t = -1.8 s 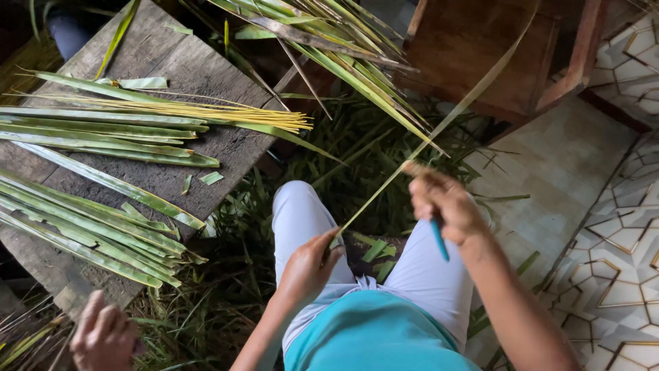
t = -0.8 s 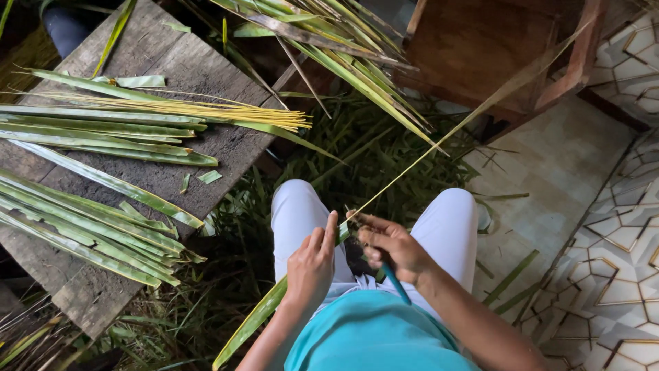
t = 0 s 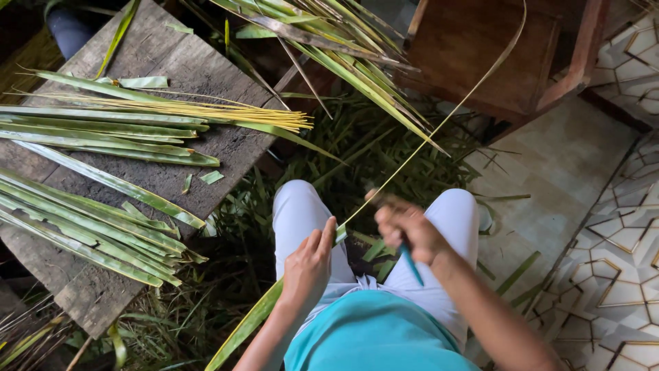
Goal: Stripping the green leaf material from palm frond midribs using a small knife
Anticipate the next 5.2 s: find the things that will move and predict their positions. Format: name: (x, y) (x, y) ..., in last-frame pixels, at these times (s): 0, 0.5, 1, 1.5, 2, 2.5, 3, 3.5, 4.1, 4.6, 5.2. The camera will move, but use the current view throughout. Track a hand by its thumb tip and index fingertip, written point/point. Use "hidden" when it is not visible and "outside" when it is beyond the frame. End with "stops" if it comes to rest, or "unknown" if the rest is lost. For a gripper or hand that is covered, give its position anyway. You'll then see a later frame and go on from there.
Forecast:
small knife with blue handle: (399, 242) (382, 253) (392, 253) (376, 255) (389, 255) (419, 210) (382, 247) (418, 210) (383, 253) (378, 257) (391, 251)
palm leaflet with thin yellow midrib: (387, 182) (394, 179) (403, 151) (415, 164) (408, 158) (392, 166) (395, 176) (392, 180) (391, 182) (389, 182) (383, 173)
left hand: (327, 244)/(334, 216) (349, 241)/(336, 211) (345, 238)/(345, 237) (352, 228)/(351, 235) (357, 231)/(361, 229) (345, 235)/(345, 235) (356, 232)/(355, 224) (340, 244)/(340, 230) (350, 233)/(349, 218) (352, 241)/(354, 225) (353, 237)/(353, 246)
right hand: (383, 215)/(375, 195) (367, 226)/(357, 203) (368, 231)/(364, 220) (356, 242)/(353, 240) (371, 238)/(366, 219) (407, 192)/(413, 164) (365, 228)/(362, 208) (412, 179)/(408, 160) (367, 229)/(361, 212) (361, 234)/(356, 211) (370, 223)/(362, 213)

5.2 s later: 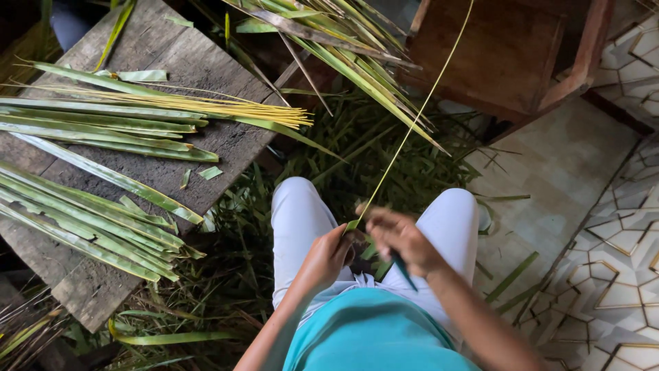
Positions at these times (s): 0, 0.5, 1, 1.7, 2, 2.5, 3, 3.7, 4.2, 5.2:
small knife with blue handle: (391, 253) (408, 243) (385, 263) (385, 260) (422, 222) (404, 247) (395, 260) (402, 244) (394, 255) (423, 217)
palm leaflet with thin yellow midrib: (385, 174) (389, 184) (397, 191) (396, 191) (395, 185) (390, 184) (396, 189) (399, 188) (397, 189) (376, 181)
left hand: (354, 238)/(353, 247) (343, 249)/(343, 261) (338, 244)/(348, 225) (331, 239)/(342, 216) (326, 241)/(340, 219) (352, 244)/(354, 258) (351, 249)/(355, 266) (334, 246)/(337, 218) (337, 246)/(341, 220) (318, 245)/(317, 222)
right hand: (372, 225)/(363, 214) (387, 212)/(375, 197) (366, 235)/(357, 218) (370, 233)/(361, 215) (413, 191)/(403, 175) (386, 220)/(374, 204) (377, 237)/(367, 220) (390, 219)/(375, 200) (379, 229)/(363, 210) (425, 181)/(409, 170)

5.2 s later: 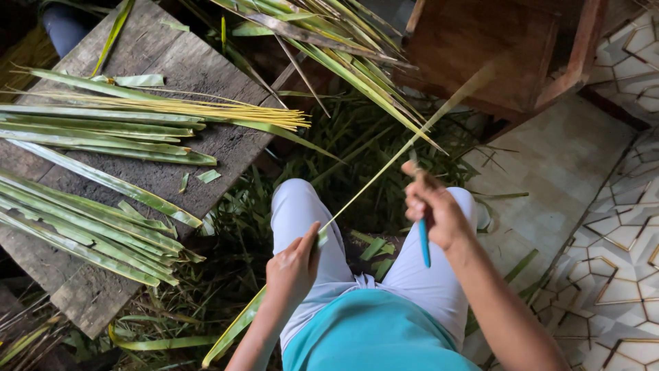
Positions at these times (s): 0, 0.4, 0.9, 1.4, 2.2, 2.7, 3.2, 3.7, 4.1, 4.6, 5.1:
small knife with blue handle: (420, 214) (395, 236) (376, 253) (376, 253) (380, 243) (418, 207) (391, 237) (379, 249) (405, 221) (410, 223) (380, 256)
palm leaflet with thin yellow midrib: (373, 179) (398, 168) (399, 154) (416, 161) (408, 152) (382, 151) (391, 159) (401, 166) (401, 165) (408, 167) (394, 160)
left hand: (316, 244)/(315, 222) (352, 245)/(343, 212) (349, 231)/(348, 230) (353, 229)/(352, 240) (354, 234)/(355, 226) (350, 229)/(352, 237) (355, 237)/(355, 253) (341, 237)/(351, 213) (336, 247)/(345, 214) (330, 248)/(343, 215) (352, 242)/(359, 231)
right hand: (422, 178)/(406, 167) (386, 208)/(378, 185) (358, 234)/(351, 221) (359, 242)/(351, 220) (369, 229)/(365, 222) (405, 183)/(405, 163) (376, 216)/(368, 197) (365, 235)/(361, 208) (397, 194)/(391, 174) (402, 193)/(396, 175) (365, 237)/(359, 217)

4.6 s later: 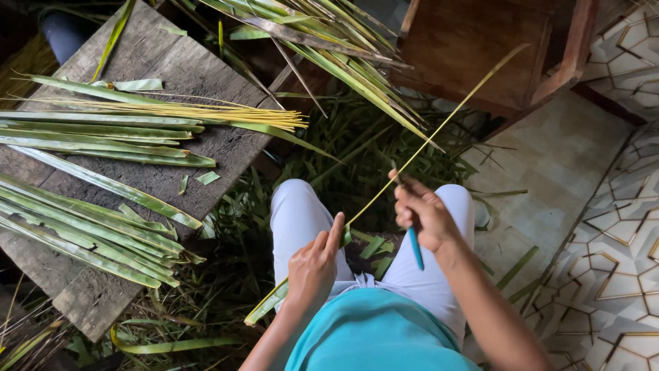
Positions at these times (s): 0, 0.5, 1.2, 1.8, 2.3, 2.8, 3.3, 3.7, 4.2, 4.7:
small knife with blue handle: (408, 222) (379, 254) (397, 234) (403, 239) (427, 217) (416, 226) (421, 219) (399, 241) (387, 256) (391, 252)
palm leaflet with thin yellow midrib: (406, 165) (392, 159) (389, 159) (399, 167) (411, 173) (405, 170) (408, 170) (409, 171) (393, 165) (403, 172)
left hand: (328, 246)/(341, 213) (350, 240)/(357, 230) (333, 249)/(341, 224) (332, 258)/(341, 226) (323, 263)/(338, 230) (341, 258)/(353, 232) (340, 258)/(358, 235) (333, 241)/(343, 212) (341, 245)/(350, 249) (344, 249)/(354, 241)
right hand: (400, 191)/(394, 173) (363, 236)/(357, 215) (382, 214)/(372, 187) (390, 212)/(377, 194) (423, 190)/(405, 174) (407, 199)/(390, 184) (416, 192)/(399, 176) (388, 216)/(373, 200) (372, 235)/(365, 219) (371, 236)/(362, 211)

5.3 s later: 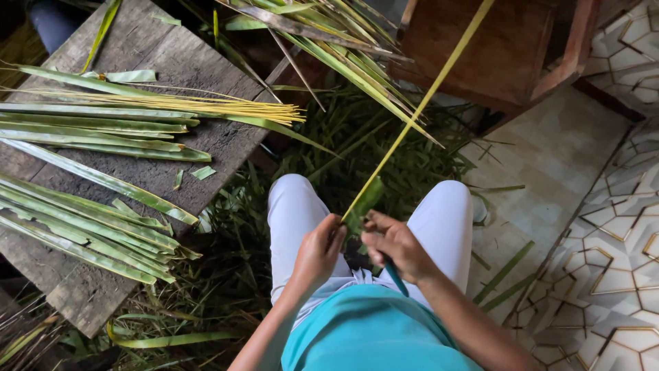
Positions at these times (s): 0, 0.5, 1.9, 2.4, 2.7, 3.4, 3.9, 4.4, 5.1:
small knife with blue handle: (383, 256) (377, 243) (378, 241) (426, 214) (389, 249) (393, 251) (419, 214) (403, 244) (420, 221)
palm leaflet with thin yellow midrib: (399, 139) (430, 145) (400, 136) (416, 162) (419, 152) (409, 147) (400, 152) (419, 153) (429, 151)
left hand: (346, 231)/(345, 233) (355, 226)/(357, 241) (354, 224)/(353, 228) (343, 241)/(346, 228) (348, 237)/(358, 215) (347, 241)/(351, 232) (343, 251)/(351, 255) (347, 244)/(350, 245) (336, 244)/(341, 227)
right hand: (366, 235)/(359, 218) (363, 235)/(367, 245) (363, 223)/(359, 201) (412, 184)/(406, 170) (373, 221)/(365, 205) (375, 219)/(364, 205) (409, 182)/(401, 165) (385, 215)/(372, 201) (412, 192)/(395, 179)

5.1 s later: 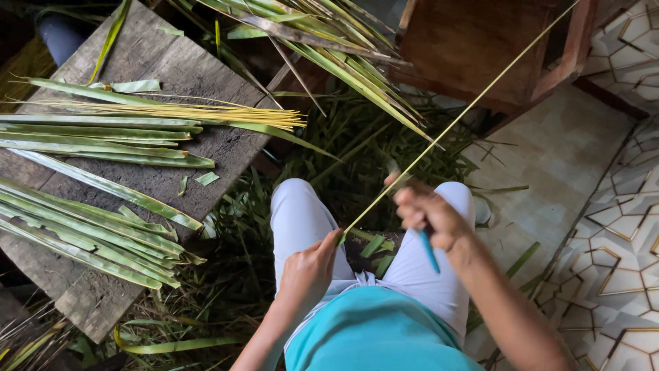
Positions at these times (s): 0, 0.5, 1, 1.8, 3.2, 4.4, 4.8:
small knife with blue handle: (417, 223) (396, 248) (395, 251) (403, 224) (388, 253) (413, 212) (383, 248)
palm leaflet with thin yellow midrib: (424, 153) (401, 150) (416, 151) (423, 144) (417, 138) (400, 131) (388, 129)
left hand: (334, 247)/(338, 229) (344, 244)/(355, 249) (342, 250)/(346, 254) (351, 244)/(358, 245) (354, 226)/(353, 242) (356, 233)/(352, 227) (352, 224)/(358, 231)
right hand: (408, 193)/(391, 180) (379, 221)/(370, 210) (378, 220)/(367, 205) (396, 195)/(387, 179) (367, 233)/(372, 240) (392, 184)/(390, 160) (367, 231)/(362, 205)

